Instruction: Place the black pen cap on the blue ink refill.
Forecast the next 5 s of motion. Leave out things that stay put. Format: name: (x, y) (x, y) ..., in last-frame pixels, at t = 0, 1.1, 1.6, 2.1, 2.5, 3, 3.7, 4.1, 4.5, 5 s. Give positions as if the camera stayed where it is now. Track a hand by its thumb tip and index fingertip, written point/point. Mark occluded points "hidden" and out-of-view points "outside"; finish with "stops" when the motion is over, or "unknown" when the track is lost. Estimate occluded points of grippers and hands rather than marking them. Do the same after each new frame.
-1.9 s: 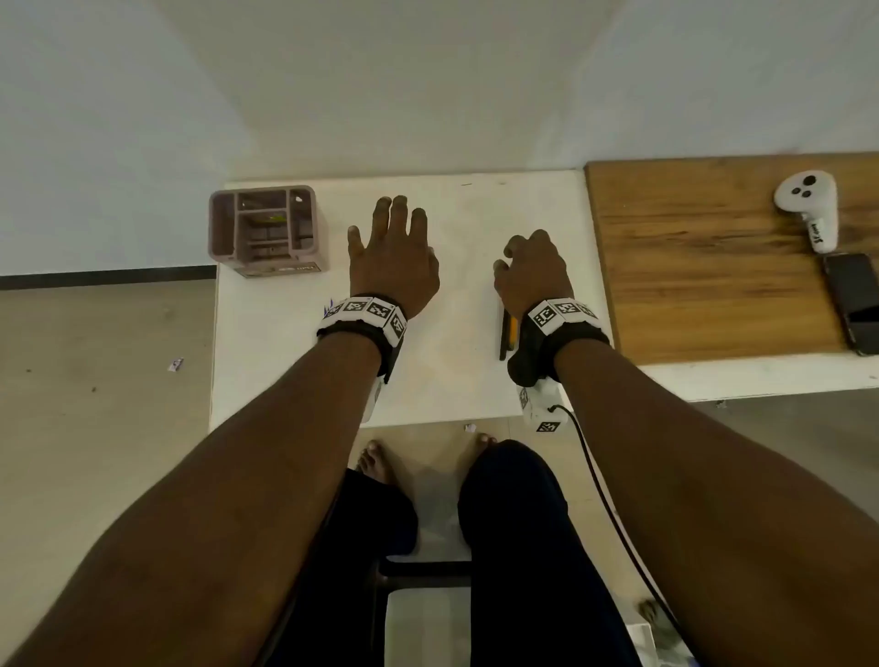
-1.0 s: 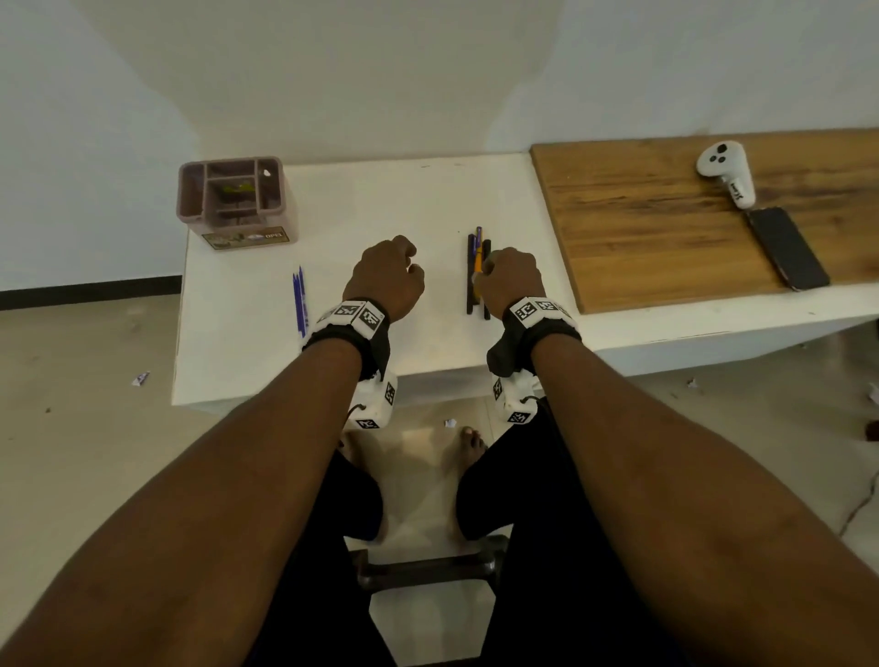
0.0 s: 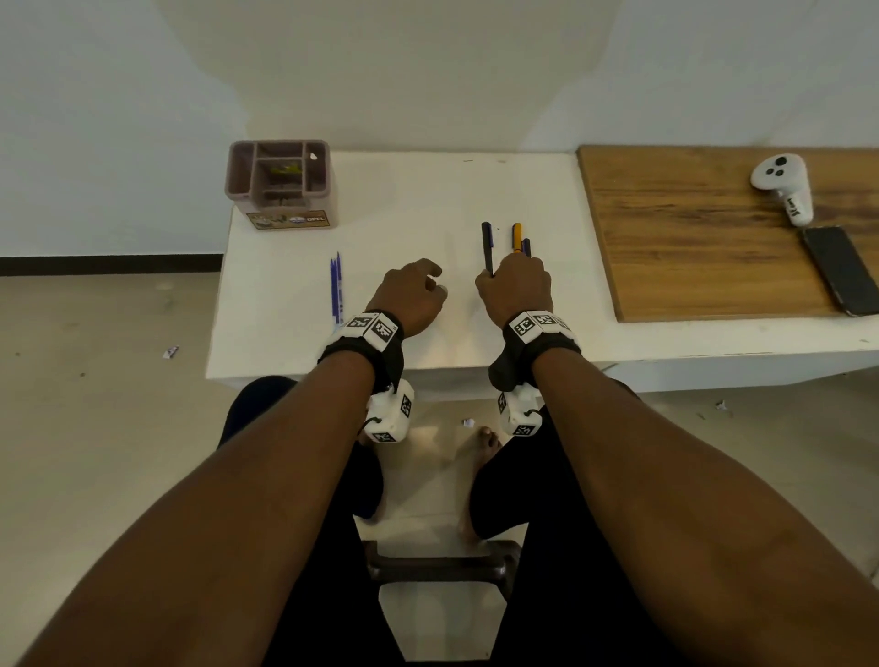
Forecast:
black pen barrel: (489, 264) (425, 230) (441, 232) (387, 262) (373, 282) (372, 279) (411, 267) (419, 258) (416, 267) (413, 267)
black pen cap: (486, 235) (432, 206) (453, 201) (461, 195) (407, 249) stops
black and blue pen tip section: hidden hidden hidden (390, 232) (373, 239) (380, 232) (430, 214) (434, 206) (429, 216) (430, 214)
left hand: (442, 284)/(437, 273) (423, 232)/(442, 235) (432, 230)/(449, 244) (384, 259)/(400, 256) (378, 262)/(376, 254) (382, 258)/(381, 249) (417, 240)/(424, 239) (423, 235)/(428, 233) (420, 242)/(424, 241) (419, 242)/(423, 240)
right hand: (486, 269)/(497, 282) (442, 212)/(434, 224) (443, 205)/(442, 232) (452, 205)/(451, 214) (396, 245)/(409, 254) (397, 218)/(403, 244) (434, 207)/(424, 216) (437, 195)/(443, 205) (431, 207)/(433, 206) (430, 210)/(437, 194)

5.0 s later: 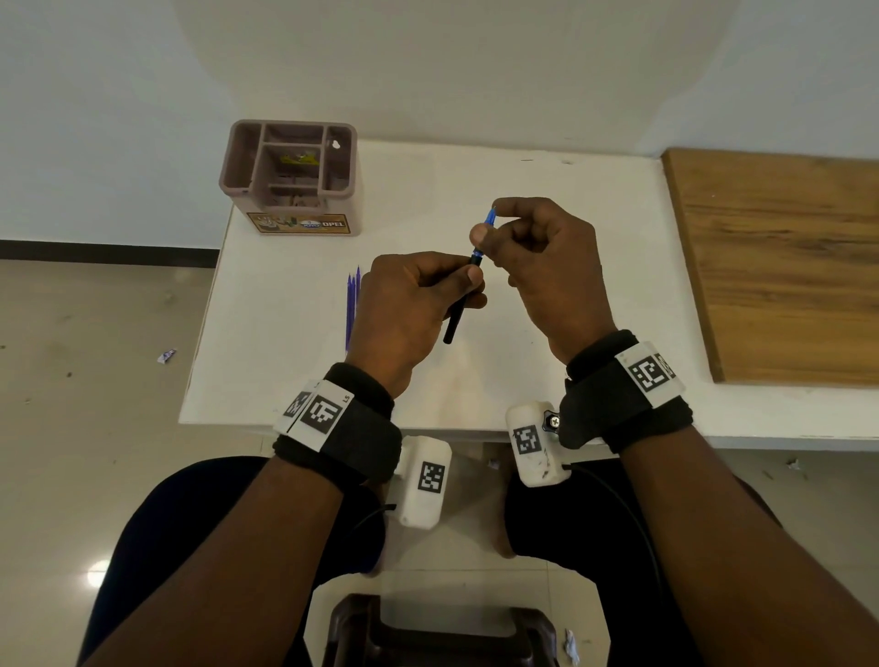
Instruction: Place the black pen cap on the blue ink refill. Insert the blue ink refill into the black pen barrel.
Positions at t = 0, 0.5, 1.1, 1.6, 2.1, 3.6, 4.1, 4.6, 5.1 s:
black pen barrel: (459, 304) (461, 304) (461, 306) (449, 332) (455, 354) (425, 342) (398, 339) (379, 326) (376, 318)
black and blue pen tip section: (486, 231) (485, 231) (482, 232) (497, 217) (502, 207) hidden (475, 292) stops
nearly empty clear refill with blue tip: hidden hidden hidden (471, 274) (472, 279) (430, 263) (457, 207) (401, 225) (404, 228)
left hand: (469, 269)/(472, 265) (471, 269)/(476, 267) (471, 270)/(474, 268) (463, 309)/(463, 296) (462, 327)/(466, 301) (431, 305)/(428, 273) (406, 309)/(401, 292) (382, 293)/(378, 277) (381, 286)/(377, 269)
right hand: (488, 227)/(497, 204) (498, 237)/(495, 215) (479, 234)/(487, 219) (502, 226)/(502, 211) (506, 218)/(507, 201) (427, 279)/(427, 292) (464, 205)/(449, 212) (408, 223)/(414, 215) (407, 227)/(417, 214)

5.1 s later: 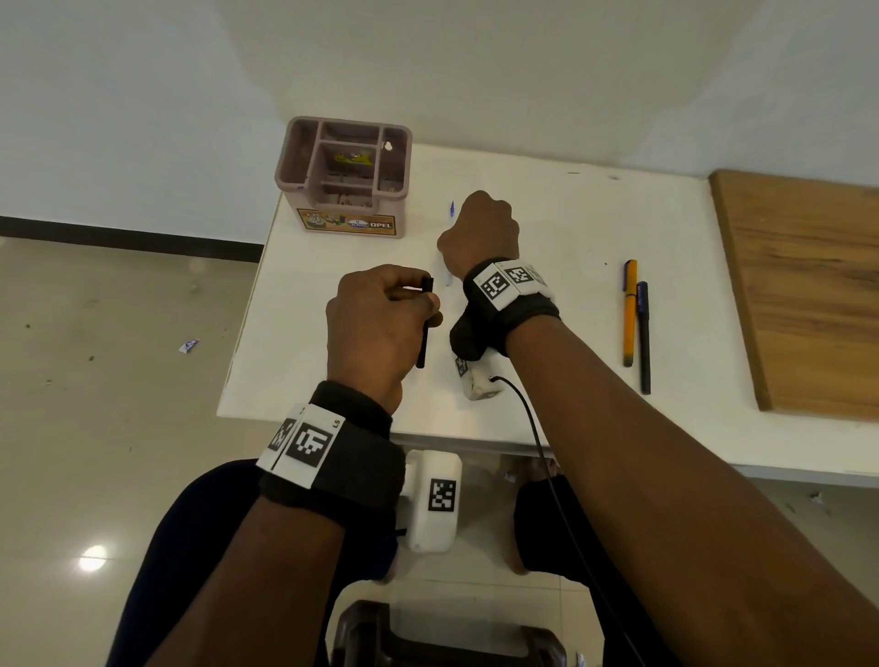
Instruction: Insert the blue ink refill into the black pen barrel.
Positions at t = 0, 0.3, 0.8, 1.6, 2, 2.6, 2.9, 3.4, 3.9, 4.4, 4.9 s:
black pen barrel: (424, 323) (433, 317) (480, 348) (345, 308) (351, 293) (377, 294) (433, 285) (487, 290) (482, 282) (471, 279) (466, 308)
full blue ink refill: (407, 304) (407, 304) (407, 304) (407, 304) (401, 320) (416, 322) (486, 236) (554, 206) (521, 237) (499, 235) (489, 255)
left hand: (432, 290)/(428, 274) (445, 286)/(437, 267) (488, 325)/(485, 299) (355, 316)/(348, 296) (359, 306)/(351, 286) (383, 307)/(378, 285) (439, 302)/(436, 277) (491, 303)/(487, 281) (486, 287)/(484, 265) (473, 286)/(472, 260) (476, 294)/(470, 276)
right hand: (454, 233)/(464, 221) (478, 211)/(501, 214) (549, 315)/(545, 325) (389, 303)/(409, 303) (406, 301)/(428, 299) (398, 301)/(431, 303) (501, 211)/(494, 231) (537, 212)/(544, 216) (503, 248)/(505, 261) (497, 233)/(491, 247) (566, 219)/(546, 238)

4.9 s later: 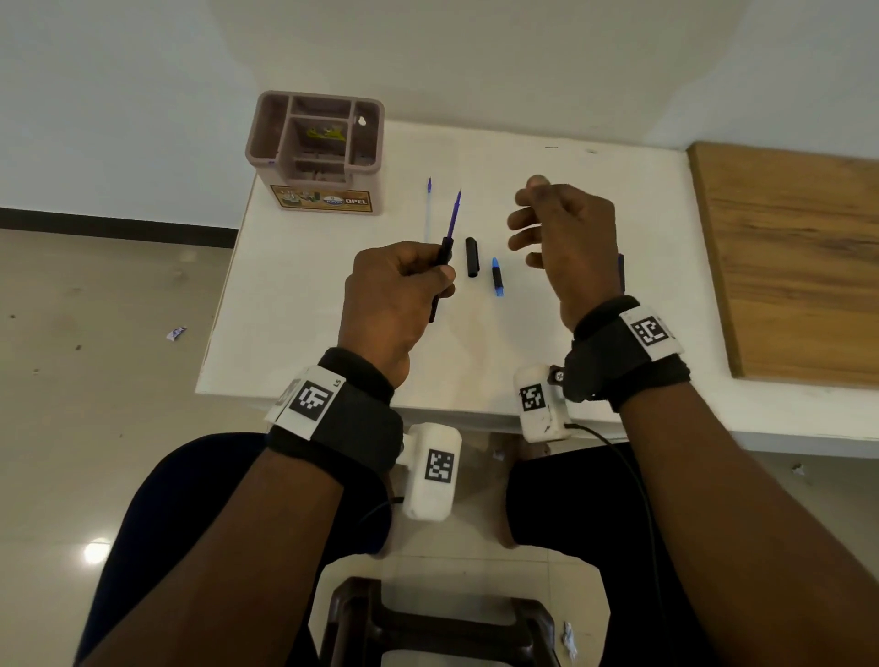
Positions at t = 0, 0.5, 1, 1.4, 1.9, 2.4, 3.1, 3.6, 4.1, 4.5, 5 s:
black pen barrel: (439, 279) (452, 290) (481, 295) (483, 295) (484, 294) (480, 290) (474, 277) stops
black and blue pen tip section: (497, 276) (497, 264) (546, 181) (533, 195) (537, 204) (517, 218) (503, 222) stops
full blue ink refill: (453, 220) (472, 230) (508, 236) (510, 237) (512, 243) (500, 247) hidden hidden hidden hidden hidden
left hand: (448, 265)/(443, 248) (463, 274)/(460, 260) (493, 283)/(491, 265) (495, 281)/(494, 265) (494, 284)/(493, 267) (488, 274)/(488, 259) (481, 268)/(478, 248) (484, 264)/(481, 244) stops
right hand: (537, 187)/(519, 209) (492, 267)/(506, 263) (556, 178)/(555, 153) (542, 192)/(541, 165) (544, 197)/(542, 170) (522, 212)/(520, 189) (504, 219)/(500, 221) (516, 199)/(501, 195) (513, 193)/(496, 197) (513, 189)/(498, 194) (509, 199)/(497, 204)

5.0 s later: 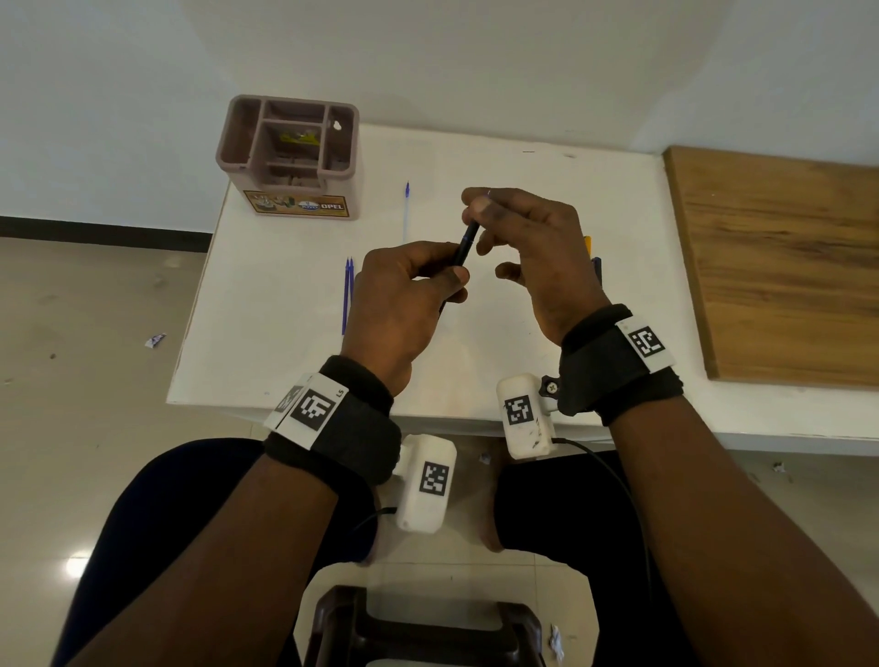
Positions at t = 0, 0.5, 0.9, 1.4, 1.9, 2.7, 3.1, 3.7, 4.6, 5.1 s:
black pen barrel: (452, 278) (450, 278) (449, 284) (438, 296) (407, 296) (435, 297) (442, 275) (418, 247) (327, 150) (336, 165)
black pen cap: (450, 253) (450, 253) (450, 253) (450, 253) (446, 250) (477, 206) (461, 221) (436, 195) (318, 94) (337, 144)
black and blue pen tip section: (474, 224) (473, 222) (470, 217) (456, 231) (419, 245) (451, 257) (455, 241) hidden hidden hidden
left hand: (460, 266)/(460, 247) (455, 266)/(456, 248) (455, 267)/(458, 251) (445, 275)/(443, 262) (409, 286)/(409, 275) (434, 295)/(440, 288) (437, 274)/(444, 260) (418, 247)/(421, 229) (331, 220)/(317, 209) (343, 222)/(332, 211)
right hand: (481, 204)/(470, 209) (485, 210)/(471, 205) (483, 208)/(467, 206) (459, 220)/(453, 225) (434, 255)/(443, 232) (490, 209)/(487, 183) (469, 226)/(466, 196) (435, 214)/(449, 153) (325, 121)/(319, 79) (327, 181)/(325, 109)

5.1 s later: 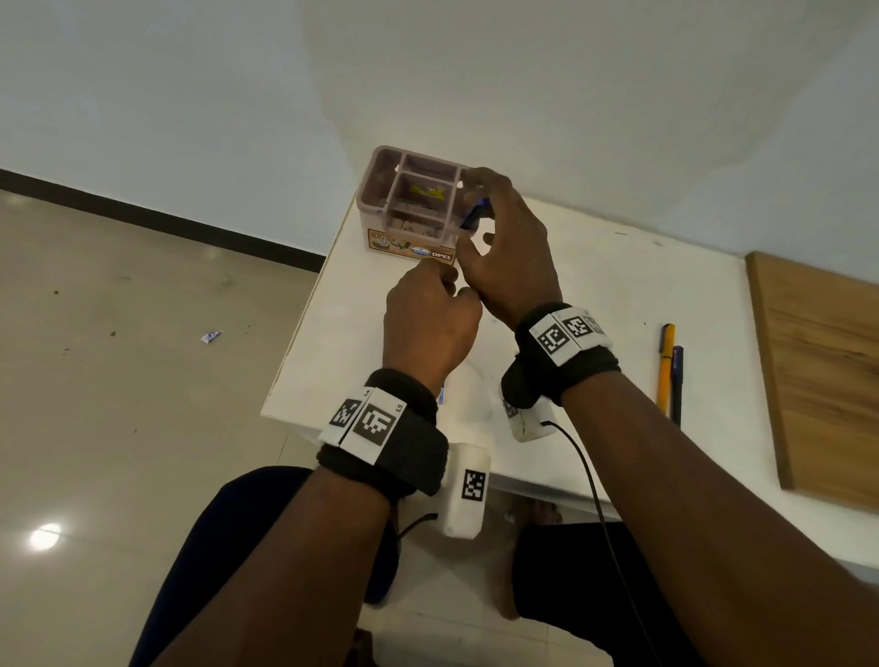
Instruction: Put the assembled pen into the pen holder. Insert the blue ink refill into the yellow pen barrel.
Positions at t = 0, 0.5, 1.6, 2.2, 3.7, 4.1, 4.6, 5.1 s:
yellow pen: (665, 375) hidden (655, 364) (584, 333) (496, 322) (513, 336) (549, 326) (543, 344)
yellow pen cap: (668, 341) hidden (658, 333) (614, 281) (555, 334) (566, 371) stops
left hand: (470, 279)/(455, 266) (561, 326)/(549, 310) (645, 357)/(631, 341) (594, 301)/(603, 291) (499, 330)/(517, 320) (525, 336)/(521, 328) (561, 323)/(552, 323) (555, 320)/(559, 322)
right hand: (457, 238)/(472, 177) (621, 323)/(624, 297) (654, 373)/(669, 385) (600, 338)/(588, 362) (536, 334)/(548, 349) (553, 298)/(549, 318) (551, 288)/(562, 295) (579, 292)/(555, 279)

